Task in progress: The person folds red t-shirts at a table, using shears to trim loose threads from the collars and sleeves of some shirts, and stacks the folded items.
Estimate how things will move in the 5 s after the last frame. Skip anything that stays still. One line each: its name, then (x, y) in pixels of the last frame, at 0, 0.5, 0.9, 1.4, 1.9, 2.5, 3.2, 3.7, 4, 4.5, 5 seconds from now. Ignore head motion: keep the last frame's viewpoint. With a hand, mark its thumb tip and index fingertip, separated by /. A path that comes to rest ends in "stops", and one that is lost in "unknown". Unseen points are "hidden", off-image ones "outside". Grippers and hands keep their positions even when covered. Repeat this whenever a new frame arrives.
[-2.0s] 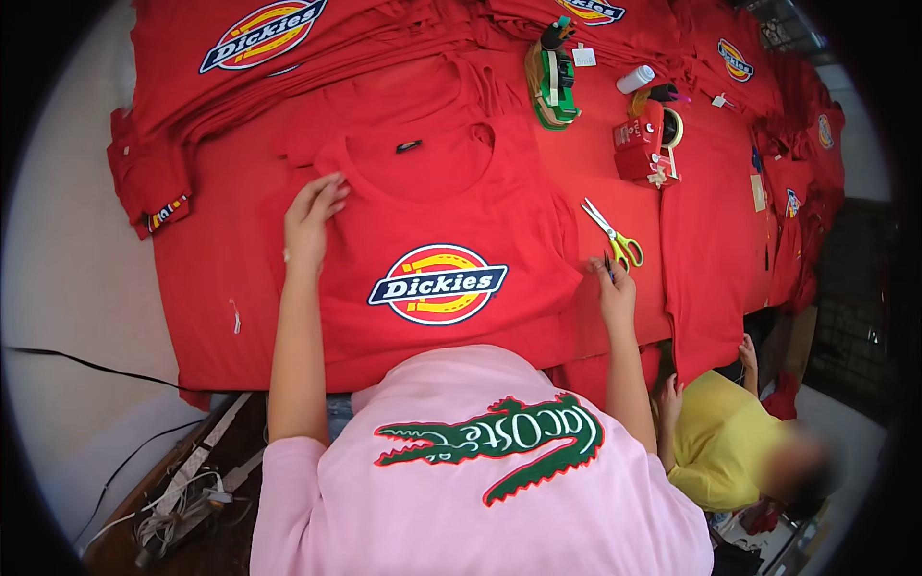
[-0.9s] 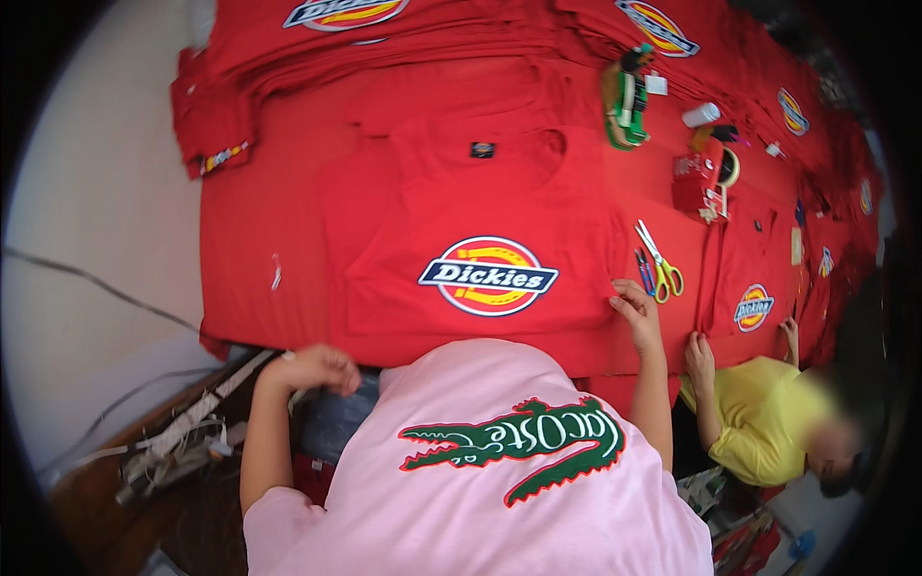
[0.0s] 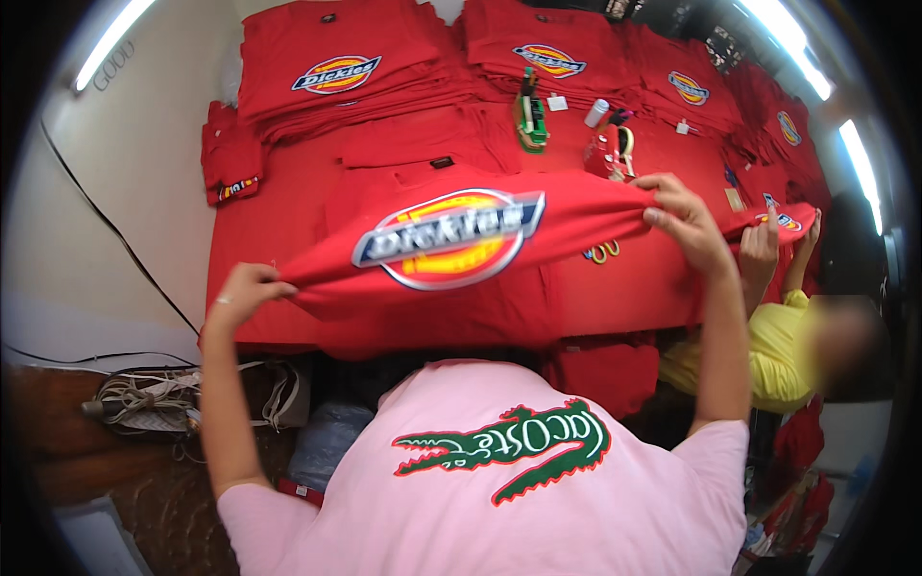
red Dickies sleeveless shirt: (454, 245) (415, 281) (486, 237) (456, 238) (427, 197) (439, 256) (439, 265) (440, 274) (442, 273) (444, 281) (434, 263)
left hand: (290, 291)/(282, 290) (249, 389)/(242, 367) (125, 291)/(126, 283) (157, 327)/(140, 315) (223, 133)/(235, 123) (322, 300)/(328, 297) (433, 283)/(413, 250) (394, 211)/(371, 180) (410, 200)/(397, 178) (481, 173)/(480, 180) (462, 250)/(457, 217)
right hand: (646, 217)/(645, 215) (650, 367)/(654, 355) (798, 221)/(789, 194) (765, 262)/(765, 208) (649, 84)/(641, 66) (558, 294)/(555, 289) (498, 267)/(495, 243) (477, 203)/(480, 173) (502, 168)/(510, 163) (511, 169)/(518, 179) (470, 232)/(486, 195)

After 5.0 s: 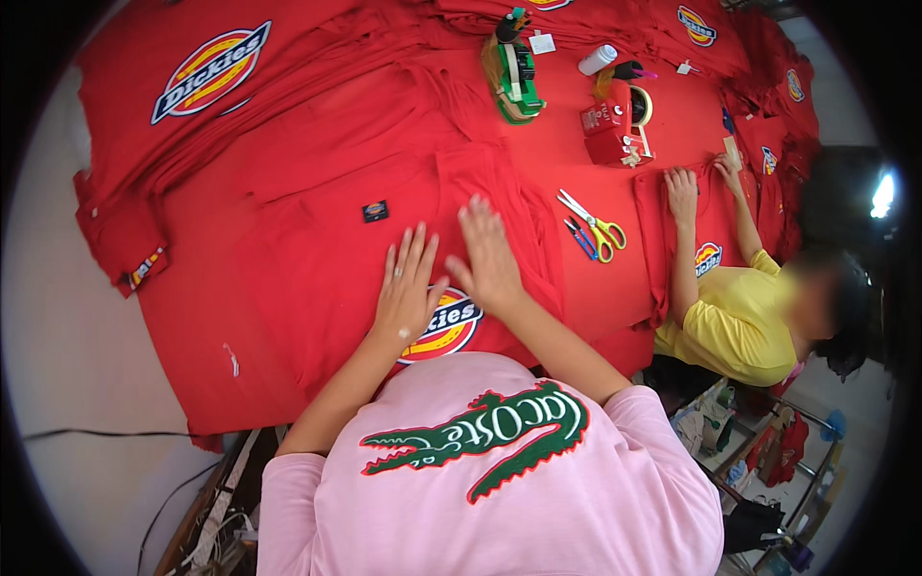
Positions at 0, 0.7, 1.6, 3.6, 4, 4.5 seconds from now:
red Dickies sleeveless shirt: (403, 266) (403, 266) (399, 270) (223, 23) (184, 58) (184, 58)
left hand: (443, 281)/(429, 240) (319, 304)/(295, 277) (299, 395)/(295, 395) (96, 178)/(99, 181) (415, 256)/(418, 242) (627, 305)/(629, 285)
right hand: (450, 259)/(465, 210) (479, 279)/(489, 239) (552, 297)/(559, 293) (412, 11)/outside (563, 371)/(563, 356) (605, 414)/(608, 399)

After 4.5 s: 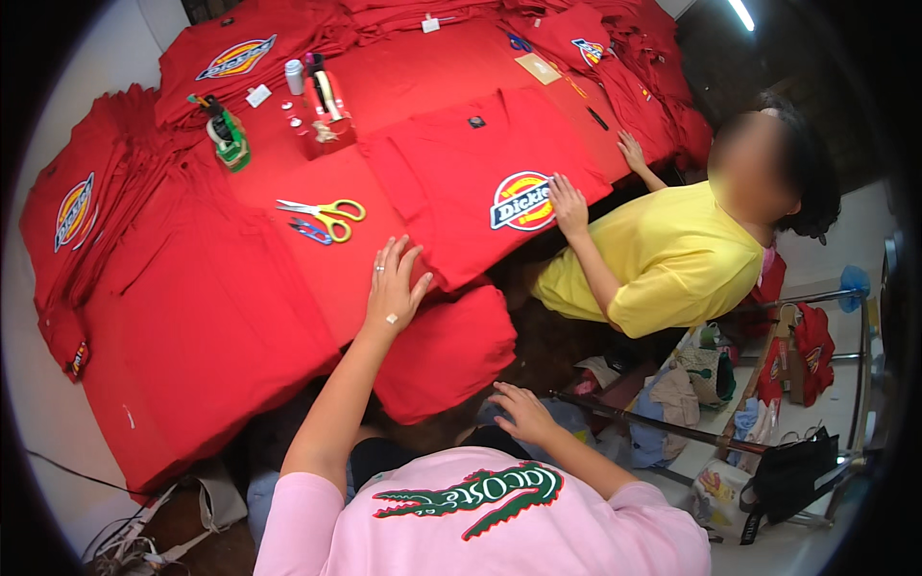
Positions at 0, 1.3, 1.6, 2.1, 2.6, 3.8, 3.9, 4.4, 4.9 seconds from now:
left hand: (426, 276)/(415, 253) (413, 239)/(394, 232) (409, 242)/(393, 233) (411, 240)/(396, 232) (415, 241)/(401, 233) (448, 366)/(433, 341) (424, 442)/(420, 429) outside (369, 548)/(373, 550)
right hand: (497, 418)/(492, 398) (560, 225)/(564, 204) (593, 184)/(590, 174) (477, 162)/(464, 158) (520, 116)/(512, 117) (466, 367)/(466, 323) (453, 381)/(452, 338) (409, 421)/(396, 400) (284, 267)/(296, 261)

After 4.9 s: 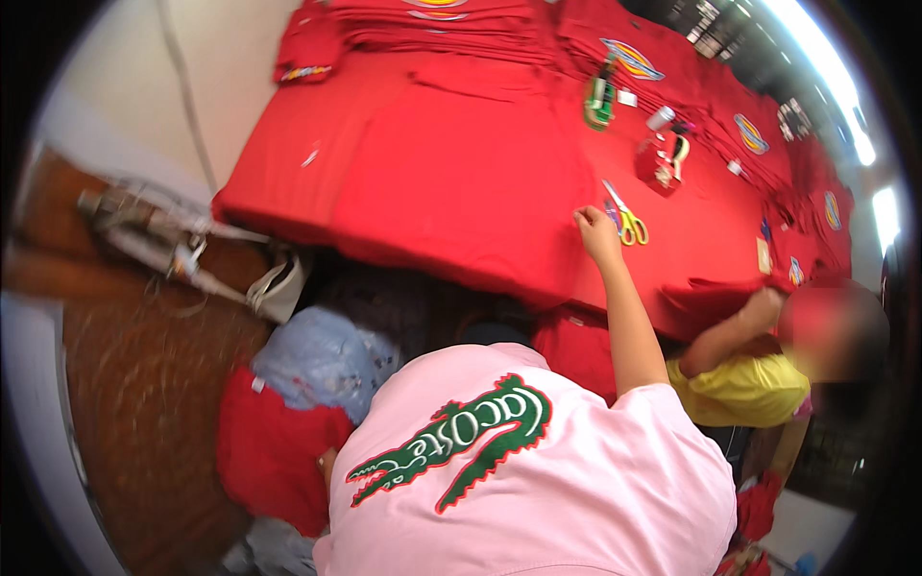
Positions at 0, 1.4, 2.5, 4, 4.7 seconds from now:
red Dickies sleeveless shirt: (461, 187) (489, 181) (458, 186) (476, 174) (500, 163)
small blue thread snips: (612, 217) (577, 214) (555, 146) (585, 135) (628, 104)
left hand: (342, 441)/(340, 445) (514, 101)/(509, 95) (462, 171)/(450, 167) (492, 152)/(501, 145) (490, 139)/(499, 120)
right hand: (576, 217)/(581, 221) (568, 218)/(584, 220) (539, 147)/(543, 146) (558, 128)/(560, 131) (599, 102)/(587, 125)

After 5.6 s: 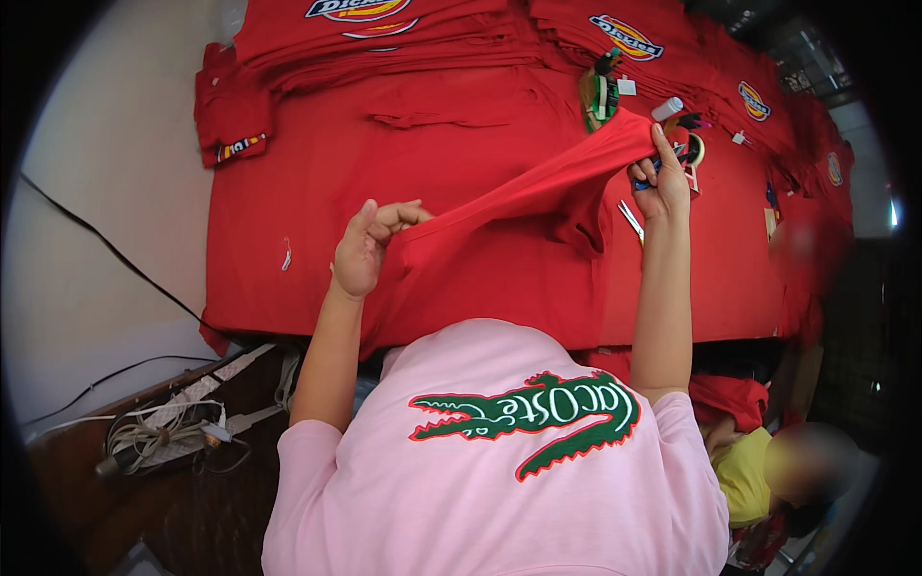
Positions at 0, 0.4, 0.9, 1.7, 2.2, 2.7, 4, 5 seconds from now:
red Dickies sleeveless shirt: (483, 230) (498, 200) (469, 245) (489, 268) (445, 492) (517, 382) (522, 409) (474, 226)
small blue thread snips: (644, 176) (623, 130) (617, 206) hidden hidden (645, 404) hidden (599, 291)
left hand: (367, 198)/(427, 220) (388, 201)/(394, 179) (333, 233)/(328, 223) (438, 370)/(441, 356) outside (405, 467)/(397, 458) (357, 464)/(348, 443) (344, 270)/(331, 265)
right hand: (660, 127)/(659, 140) (618, 99)/(618, 106) (597, 215)/(597, 201) (554, 219)/(557, 198) (476, 419)/(472, 402) (635, 398)/(623, 398) (663, 401)/(661, 400) (585, 285)/(591, 289)

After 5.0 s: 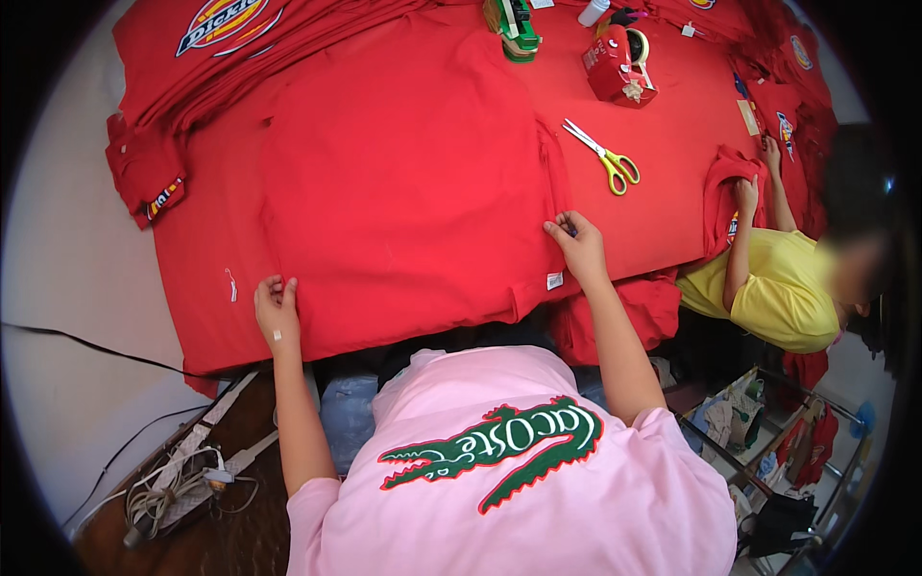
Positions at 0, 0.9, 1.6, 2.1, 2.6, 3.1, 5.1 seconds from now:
small blue thread snips: (568, 228) (459, 188) (486, 208) (434, 184) (581, 318) (602, 322) hidden
left hand: (291, 282)/(277, 281) (397, 287)/(393, 286) (396, 246)/(384, 247) (399, 308)/(393, 309) (333, 352)/(329, 351) (389, 358)/(392, 362) (265, 280)/(269, 271)
right hand: (549, 225)/(558, 227) (442, 203)/(443, 198) (470, 212)/(475, 208) (427, 189)/(426, 185) (557, 337)/(567, 332) (589, 328)/(591, 324) (641, 198)/(638, 195)

